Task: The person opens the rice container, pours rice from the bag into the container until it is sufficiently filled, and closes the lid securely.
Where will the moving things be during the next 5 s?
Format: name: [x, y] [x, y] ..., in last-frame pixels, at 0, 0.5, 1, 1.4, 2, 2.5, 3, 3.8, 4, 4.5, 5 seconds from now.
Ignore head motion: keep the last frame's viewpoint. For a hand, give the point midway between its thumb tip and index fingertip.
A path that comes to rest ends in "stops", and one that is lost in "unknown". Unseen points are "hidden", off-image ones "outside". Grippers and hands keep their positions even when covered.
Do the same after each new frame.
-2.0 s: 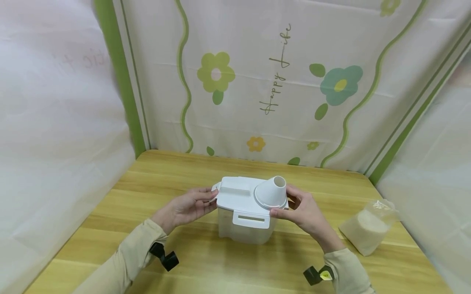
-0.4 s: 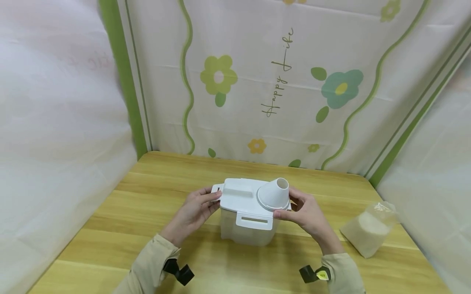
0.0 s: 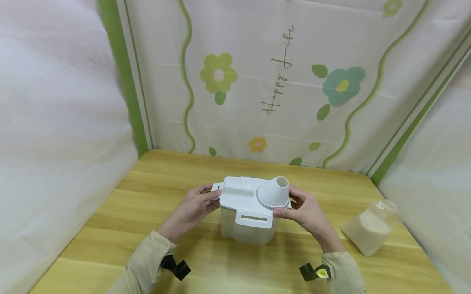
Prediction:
left hand: [220, 191] [226, 183] [238, 190] stops
right hand: [277, 201] [277, 202] [298, 197] [291, 203] stops

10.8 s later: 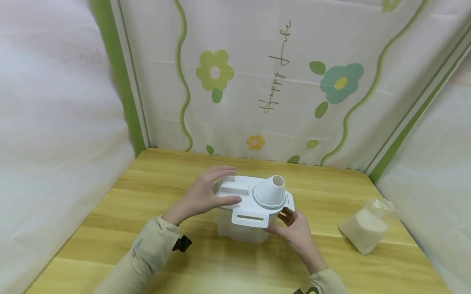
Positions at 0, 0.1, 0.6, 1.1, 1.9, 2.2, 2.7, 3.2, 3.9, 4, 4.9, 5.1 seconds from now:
white lid with cone spout: [251, 194] [251, 194] [250, 194] [252, 194] [251, 193] [251, 188] [240, 172] [209, 159] [185, 165] [181, 167] [156, 174] [158, 175]
left hand: [238, 189] [240, 189] [243, 189] [246, 190] [246, 189] [244, 184] [231, 166] [198, 152] [174, 160] [171, 162] [147, 170] [149, 172]

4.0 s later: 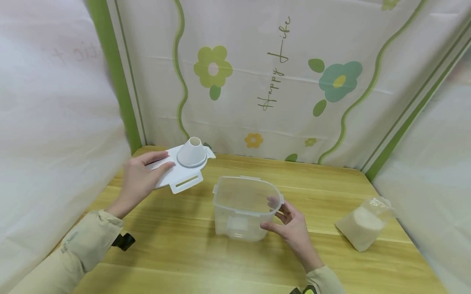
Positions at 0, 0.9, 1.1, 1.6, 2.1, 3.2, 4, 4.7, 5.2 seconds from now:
white lid with cone spout: [178, 165] [153, 172] [155, 173] [158, 177] [158, 180] [156, 185] stops
left hand: [168, 160] [144, 168] [146, 170] [148, 172] [149, 176] [148, 183] [158, 173] [184, 183] [208, 197]

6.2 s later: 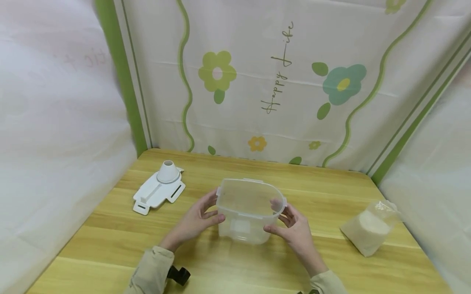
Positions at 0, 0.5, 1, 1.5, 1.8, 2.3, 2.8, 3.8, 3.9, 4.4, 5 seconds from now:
right hand: [272, 216] [271, 216] [275, 218] [327, 213] [369, 213] [406, 223] [390, 228] [376, 226] [378, 227] [376, 228] [367, 232]

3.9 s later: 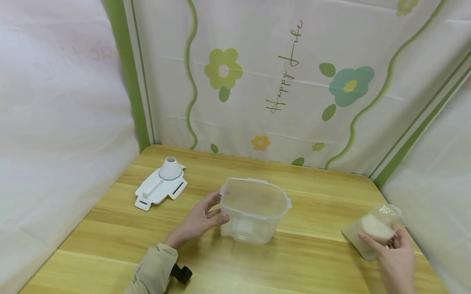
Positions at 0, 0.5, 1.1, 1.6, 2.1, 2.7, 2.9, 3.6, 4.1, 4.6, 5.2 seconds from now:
right hand: [381, 231] [379, 232] [370, 236] [370, 236] [371, 237] [373, 236] [373, 236] [371, 237] [372, 238] [369, 237] [366, 233]

